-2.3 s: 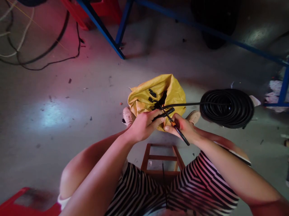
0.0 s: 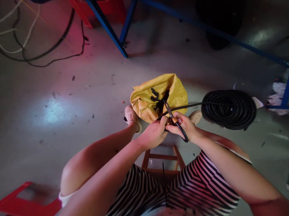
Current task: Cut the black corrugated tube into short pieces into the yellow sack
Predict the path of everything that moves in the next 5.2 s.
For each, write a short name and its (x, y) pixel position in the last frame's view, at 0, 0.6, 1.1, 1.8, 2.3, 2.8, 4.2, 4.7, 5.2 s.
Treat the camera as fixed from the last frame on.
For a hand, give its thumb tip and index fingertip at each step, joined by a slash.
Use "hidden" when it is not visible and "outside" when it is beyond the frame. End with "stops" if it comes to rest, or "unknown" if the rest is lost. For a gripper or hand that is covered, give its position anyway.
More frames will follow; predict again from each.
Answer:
black-handled scissors: (173, 119) (185, 119) (197, 110) (195, 113) (193, 113) (187, 117) (176, 120) stops
black corrugated tube: (164, 115) (168, 123) (152, 104) (156, 112) (152, 109) (157, 106) hidden (164, 101) (166, 105)
left hand: (164, 129)/(168, 125) (169, 122)/(170, 123) (150, 92)/(156, 101) (168, 111)/(166, 110) (148, 93)/(157, 105) (166, 112)/(163, 120) unknown
right hand: (164, 127)/(175, 123) (174, 129)/(179, 123) (189, 114)/(190, 115) (185, 119)/(189, 116) (184, 122)/(187, 118) (180, 123)/(189, 117) (167, 126)/(176, 123) (169, 124)/(177, 122) (168, 123)/(176, 121)

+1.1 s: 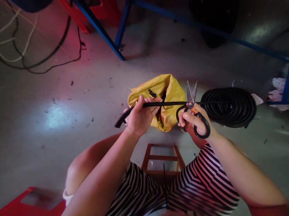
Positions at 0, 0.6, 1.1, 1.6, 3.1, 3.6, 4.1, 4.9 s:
black-handled scissors: (191, 110) (189, 112) (188, 113) (184, 116) (172, 120) (174, 121) (174, 120) (174, 117)
black corrugated tube: (147, 105) (151, 113) (147, 111) (153, 107) hidden (159, 102) (161, 106) (161, 105)
left hand: (143, 94)/(150, 102) (164, 111)/(162, 110) (143, 95)/(152, 106) (162, 112)/(160, 121) unknown
right hand: (183, 114)/(184, 115) (179, 119)/(184, 116) (179, 122)/(182, 118) (177, 123)/(186, 117) (163, 127)/(173, 123) (165, 125)/(174, 122) (164, 124)/(172, 121) (165, 122)/(173, 120)

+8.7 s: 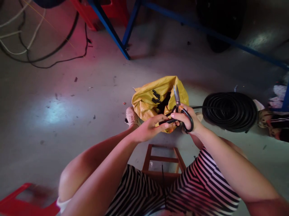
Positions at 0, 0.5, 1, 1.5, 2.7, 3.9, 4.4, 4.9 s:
black-handled scissors: (179, 109) (175, 122) (176, 121) (176, 122) (175, 126) (173, 127) (173, 125) (171, 124)
black corrugated tube: (166, 122) (163, 108) (165, 110) (165, 109) (166, 117) (164, 119) (162, 118) (161, 118)
left hand: (171, 126)/(171, 125) (163, 111)/(161, 115) (164, 112)/(164, 113) (165, 112)/(165, 115) (167, 119)/(168, 121) (165, 121)/(163, 125) (162, 120)/(161, 124) (161, 120)/(158, 125)
right hand: (168, 114)/(175, 115) (166, 130)/(175, 123) (167, 128)/(176, 122) (165, 129)/(176, 122) (164, 130)/(173, 122) (163, 130)/(170, 122) (164, 130)/(172, 124) (163, 131)/(172, 124)

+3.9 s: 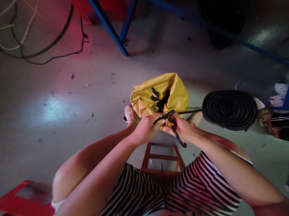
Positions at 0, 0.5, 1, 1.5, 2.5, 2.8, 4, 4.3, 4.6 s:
black-handled scissors: (173, 125) (172, 123) (171, 123) (170, 122) (171, 122) (171, 118) (177, 119) stops
black corrugated tube: (163, 118) (161, 116) (160, 117) (158, 119) (160, 120) (164, 124) (165, 109) (167, 109) (168, 109)
left hand: (164, 120)/(162, 124) (161, 118)/(160, 122) (160, 118)/(157, 124) (160, 117)/(155, 124) (162, 118)/(160, 124) (168, 128)/(167, 125) (165, 112)/(164, 117) (166, 112)/(167, 114) (167, 112)/(168, 113)
right hand: (162, 129)/(170, 121) (163, 129)/(172, 123) (162, 129)/(172, 123) (162, 130)/(171, 123) (163, 128)/(173, 122) (164, 125)/(171, 121) (169, 122)/(176, 120) stops

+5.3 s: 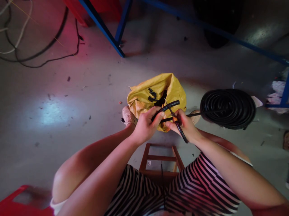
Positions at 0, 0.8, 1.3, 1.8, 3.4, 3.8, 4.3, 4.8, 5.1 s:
black corrugated tube: (163, 109) (164, 115) (164, 116) (163, 119) hidden (158, 109) (160, 107) (164, 110) (164, 111)
left hand: (163, 113)/(165, 113) (164, 117)/(166, 118) (165, 119)/(164, 121) (163, 122)/(161, 126) unknown

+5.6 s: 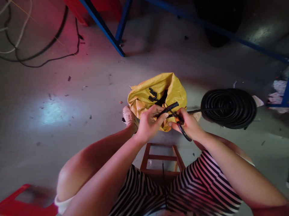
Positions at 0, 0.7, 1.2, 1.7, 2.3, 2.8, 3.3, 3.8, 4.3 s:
black-handled scissors: (178, 121) (178, 120) (178, 120) (179, 120) (178, 123) (175, 123) (172, 121) (171, 117) (185, 107)
black corrugated tube: (165, 111) (166, 111) (165, 111) (166, 111) (166, 116) (162, 117) (161, 119) (161, 119) (166, 115)
left hand: (169, 115)/(165, 113) (168, 114)/(165, 113) (167, 114)/(166, 112) (168, 114)/(166, 111) (167, 118)/(169, 115) (162, 120)/(163, 119) (163, 121)/(163, 119) (162, 122)/(163, 119) (167, 119)/(167, 123)
right hand: (170, 124)/(177, 117) (171, 124)/(178, 117) (171, 123)/(178, 117) (171, 123)/(179, 117) (170, 127)/(176, 117) (165, 127)/(173, 120) (164, 127)/(172, 118) (164, 124)/(173, 118) (175, 111)/(184, 111)

